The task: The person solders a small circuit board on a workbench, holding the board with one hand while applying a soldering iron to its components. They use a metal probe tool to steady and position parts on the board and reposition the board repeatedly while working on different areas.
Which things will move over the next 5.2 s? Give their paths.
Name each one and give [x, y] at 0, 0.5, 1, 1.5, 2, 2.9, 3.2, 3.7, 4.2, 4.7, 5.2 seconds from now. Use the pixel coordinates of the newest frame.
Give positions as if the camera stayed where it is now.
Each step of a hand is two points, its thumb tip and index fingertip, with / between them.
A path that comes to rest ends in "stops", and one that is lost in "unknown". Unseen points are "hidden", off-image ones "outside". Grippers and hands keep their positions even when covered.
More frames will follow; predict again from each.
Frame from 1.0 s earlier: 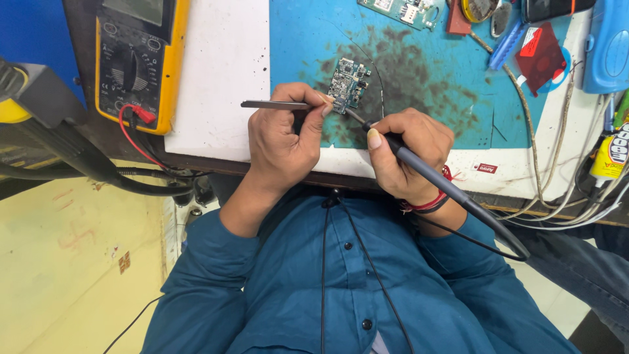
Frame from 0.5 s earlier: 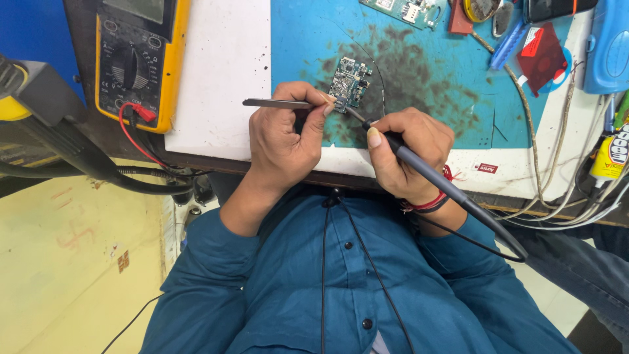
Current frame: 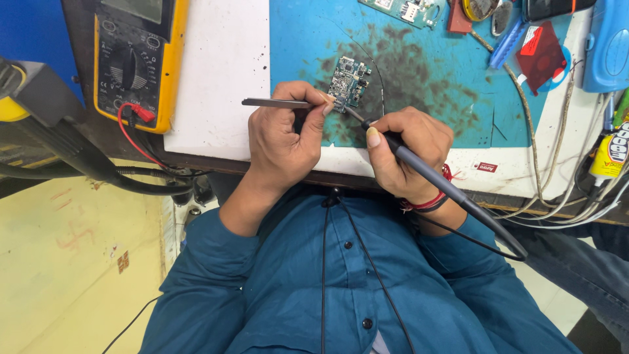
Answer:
grey soldering iron: [432, 175] [437, 177] [430, 176] [430, 175] [431, 175] [447, 169] [443, 168] [442, 167] [444, 168] [445, 169] [439, 169]
right hand: [371, 127]/[379, 129] [375, 129]/[384, 130] [372, 130]/[381, 130] [372, 130]/[381, 130] [372, 129]/[381, 131] [384, 125]/[390, 128] [378, 122]/[386, 126] stops

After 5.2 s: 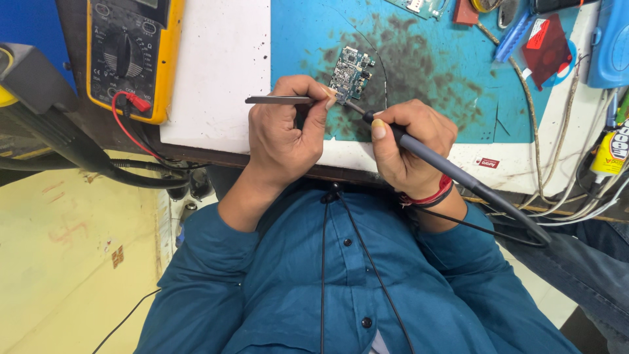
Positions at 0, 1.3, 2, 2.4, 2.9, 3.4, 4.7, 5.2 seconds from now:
small circuit board: [352, 74] [352, 75] [352, 74] [351, 74] [338, 78] stops
grey soldering iron: [441, 163] [438, 173] [435, 171] [435, 171] [381, 140] [422, 152] [433, 174] [434, 174]
right hand: [376, 117]/[385, 121] [378, 121]/[386, 125] [375, 120]/[383, 122] [377, 118]/[385, 115] [354, 112]/[369, 78] [386, 118]/[399, 105] [382, 125]/[389, 130] [383, 125]/[390, 131]

